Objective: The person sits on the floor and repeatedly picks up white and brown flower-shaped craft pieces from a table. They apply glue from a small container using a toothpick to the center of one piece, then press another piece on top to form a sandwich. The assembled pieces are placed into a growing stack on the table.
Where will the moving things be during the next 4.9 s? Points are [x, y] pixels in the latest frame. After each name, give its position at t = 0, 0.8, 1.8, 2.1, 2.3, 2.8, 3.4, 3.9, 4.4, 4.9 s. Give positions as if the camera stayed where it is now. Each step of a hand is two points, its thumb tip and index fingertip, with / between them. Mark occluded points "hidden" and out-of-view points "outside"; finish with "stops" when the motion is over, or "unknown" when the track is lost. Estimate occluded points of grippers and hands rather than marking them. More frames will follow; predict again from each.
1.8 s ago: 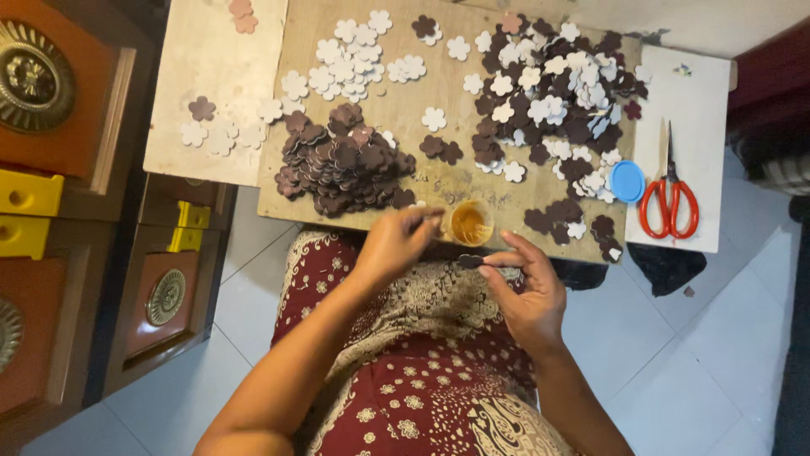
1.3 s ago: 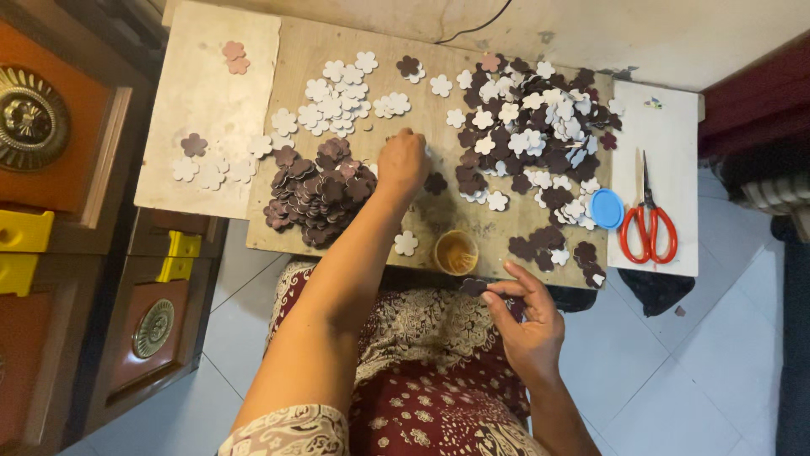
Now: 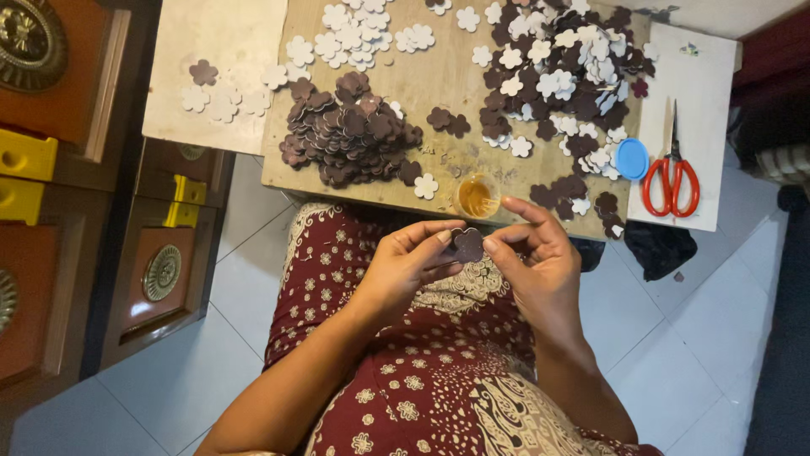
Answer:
brown and white flower piece: [467, 244] [459, 242] [455, 239] [452, 238] [451, 237] [450, 241] [456, 237] [449, 238] [443, 165] hidden
brown and white flower piece: [458, 243] [453, 243] [453, 238] [451, 237] [449, 236] [450, 240] [455, 236] [449, 238] [443, 165] hidden
left hand: [443, 235]/[460, 228] [437, 237]/[454, 223] [452, 247]/[454, 226] [447, 243]/[449, 226] [446, 242]/[448, 226] [446, 244]/[447, 226] [452, 256]/[446, 222] [448, 249]/[442, 231] [444, 166]/[438, 147] [441, 116]/[449, 98]
right hand: [490, 244]/[508, 202] [482, 242]/[502, 203] [475, 244]/[494, 206] [471, 247]/[492, 208] [469, 248]/[490, 207] [466, 251]/[483, 207] [470, 243]/[486, 206] [461, 241]/[475, 204] [491, 228]/[516, 190] [504, 232]/[529, 198]

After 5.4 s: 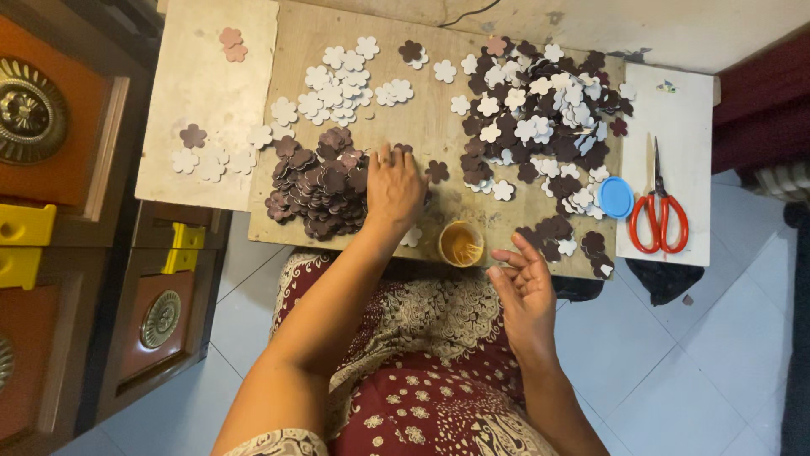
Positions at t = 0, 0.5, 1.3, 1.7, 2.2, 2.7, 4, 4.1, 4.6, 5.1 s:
brown and white flower piece: [504, 190] [504, 190] [504, 190] [507, 194] [468, 266] [431, 292] [433, 310] [433, 310] [438, 303] [435, 283]
left hand: [429, 164]/[410, 137] [429, 164]/[409, 154] [448, 200]/[441, 203] [437, 245]/[430, 245] [453, 278]/[452, 254] [420, 284]/[423, 258] [423, 293]/[431, 267] [424, 294]/[432, 267] [427, 292]/[439, 270] [367, 123]/[367, 105]
right hand: [492, 272]/[514, 237] [490, 269]/[508, 236] [505, 200]/[525, 162] [498, 195]/[515, 154] [480, 267]/[502, 225] [460, 310]/[442, 289] [452, 307]/[458, 290] [453, 308]/[462, 288] [457, 304]/[472, 275] [458, 286]/[474, 258]

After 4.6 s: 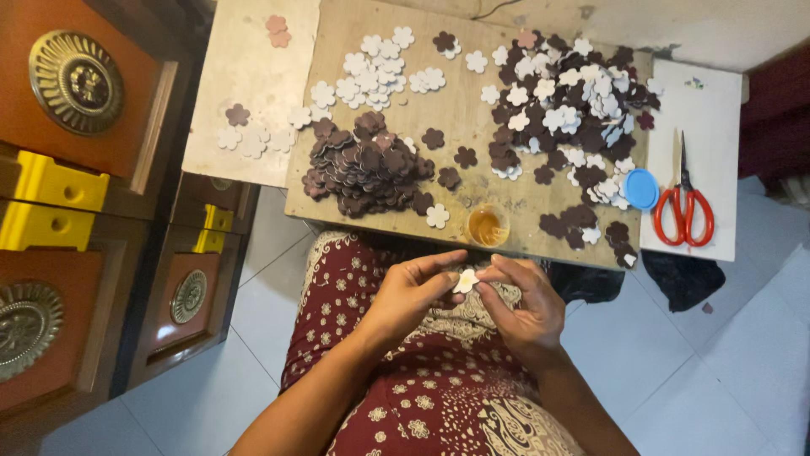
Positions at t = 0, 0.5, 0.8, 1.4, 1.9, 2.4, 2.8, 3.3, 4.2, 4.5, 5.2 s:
brown and white flower piece: [466, 280] [466, 260] [475, 265] [484, 262] [480, 259] [484, 274] [464, 292] [458, 295] [451, 292] [447, 290] [444, 290]
bunch of white flower pieces: [373, 71] [373, 71] [381, 62] [461, 96] [447, 103] stops
brown and white flower piece: hidden hidden hidden hidden hidden [461, 239] [452, 279] [451, 295] [449, 290] [445, 288] [443, 287]
left hand: [451, 276]/[462, 256] [399, 111]/[399, 94] [393, 80]/[369, 28] [442, 111]/[451, 101] [443, 127]/[449, 117] [461, 239]/[465, 220] [438, 282]/[452, 260] [436, 288]/[450, 264] [434, 288]/[445, 264] [443, 293]/[444, 262] [442, 294]/[443, 264]
right hand: [481, 287]/[499, 256] [483, 269]/[501, 240] [492, 276]/[511, 248] [500, 274]/[522, 245] [495, 273]/[517, 239] [504, 277]/[514, 238] [487, 294]/[495, 250] [479, 296]/[488, 255] [470, 291]/[482, 253] [465, 293]/[478, 253] [463, 293]/[475, 251]

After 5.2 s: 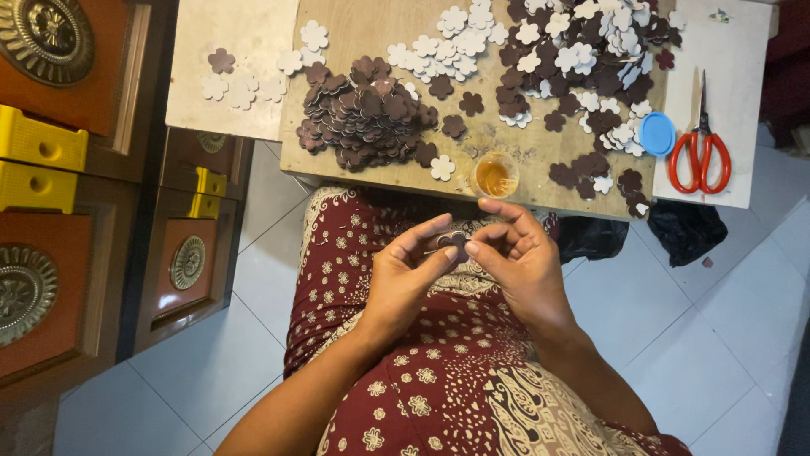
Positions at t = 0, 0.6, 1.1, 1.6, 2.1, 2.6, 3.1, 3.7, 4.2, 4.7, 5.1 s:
brown and white flower piece: [452, 246] [456, 247] [448, 257] [447, 270] [436, 261] [423, 241] [396, 153] hidden hidden hidden hidden
brown and white flower piece: [451, 243] [454, 244] [448, 254] [447, 270] [436, 261] [423, 241] [396, 153] hidden hidden hidden hidden
left hand: [451, 250]/[450, 219] [451, 256]/[450, 226] [447, 268]/[446, 242] [443, 284]/[443, 258] [430, 269]/[429, 249] [417, 251]/[415, 236] [385, 151]/[382, 135] [376, 100]/[354, 83] [374, 113]/[366, 107] [357, 90]/[334, 67] [425, 61]/[426, 54]
right hand: [472, 249]/[483, 205] [474, 245]/[483, 204] [463, 262]/[471, 219] [458, 278]/[466, 237] [447, 270]/[457, 229] [431, 249]/[439, 212] [440, 237]/[459, 191] [448, 244]/[466, 201] [446, 244]/[462, 203] [449, 244]/[464, 203] [467, 237]/[485, 202]

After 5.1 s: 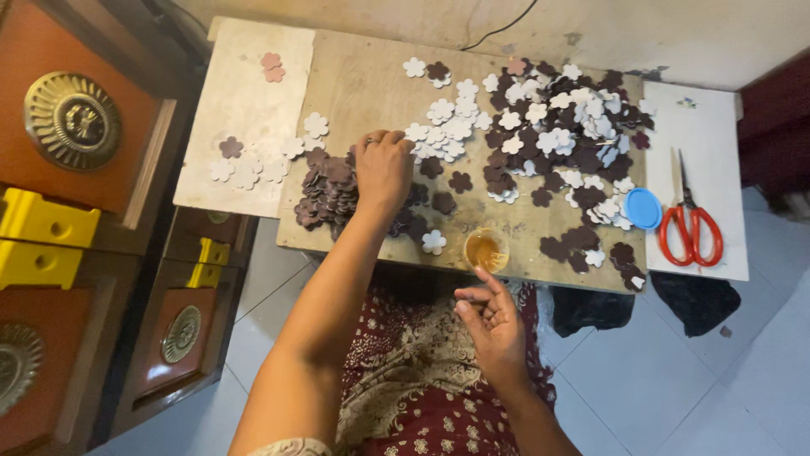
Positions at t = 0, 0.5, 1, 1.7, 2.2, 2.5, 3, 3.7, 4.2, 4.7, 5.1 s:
brown and white flower piece: [552, 248] [552, 248] [552, 248] [551, 253] [565, 250] [475, 311] [425, 314] [425, 312] [434, 318] [435, 327] [437, 326]
left hand: [415, 143]/[415, 137] [409, 141]/[408, 145] [435, 165]/[430, 146] [438, 313]/[442, 300] [443, 323]/[446, 308] [463, 316]/[462, 292] [416, 309]/[421, 298] [416, 308]/[422, 296] [426, 314]/[430, 291] stops
right hand: [462, 306]/[478, 271] [523, 285]/[549, 258] [559, 256]/[598, 217] [548, 265]/[590, 226] [571, 257]/[614, 225] [489, 312]/[509, 265] [465, 269]/[484, 242] [476, 278]/[498, 261] [474, 346]/[468, 325] [455, 343]/[441, 320] [467, 336]/[453, 319]

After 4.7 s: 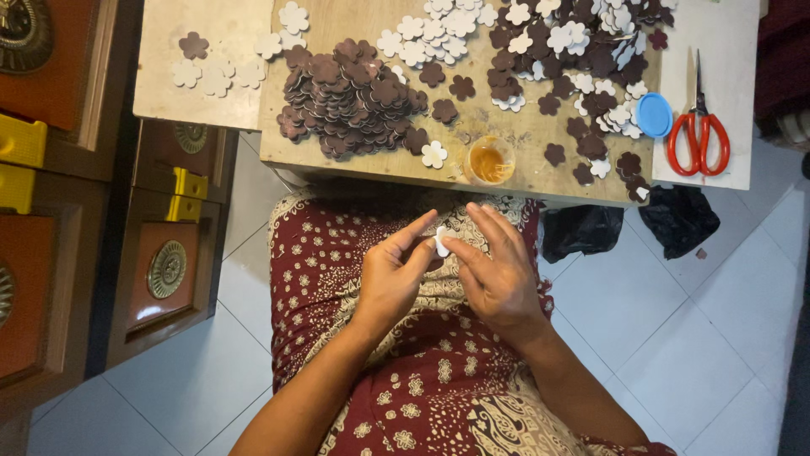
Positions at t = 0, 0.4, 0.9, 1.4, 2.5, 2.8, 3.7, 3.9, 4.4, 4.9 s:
brown and white flower piece: [442, 242] [443, 243] [450, 254] [466, 240] [473, 252] [486, 251] [459, 271] [458, 275] [456, 276] [452, 274]
brown and white flower piece: hidden hidden hidden hidden [413, 28] [433, 142] [444, 267] [444, 271] stops
left hand: [431, 243]/[434, 214] [430, 241]/[433, 213] [435, 249]/[442, 223] [434, 200]/[434, 180] [425, 26]/[424, 29] [430, 126]/[442, 112] [422, 242]/[454, 249] [423, 242]/[457, 253] [426, 246]/[459, 256] [452, 279]/[461, 255]
right hand: [458, 262]/[445, 238] [470, 255]/[457, 237] [466, 260]/[480, 224] [484, 249]/[507, 213] [488, 259]/[508, 224] [507, 255]/[528, 216] [475, 268]/[489, 217] [473, 270]/[485, 216] stops

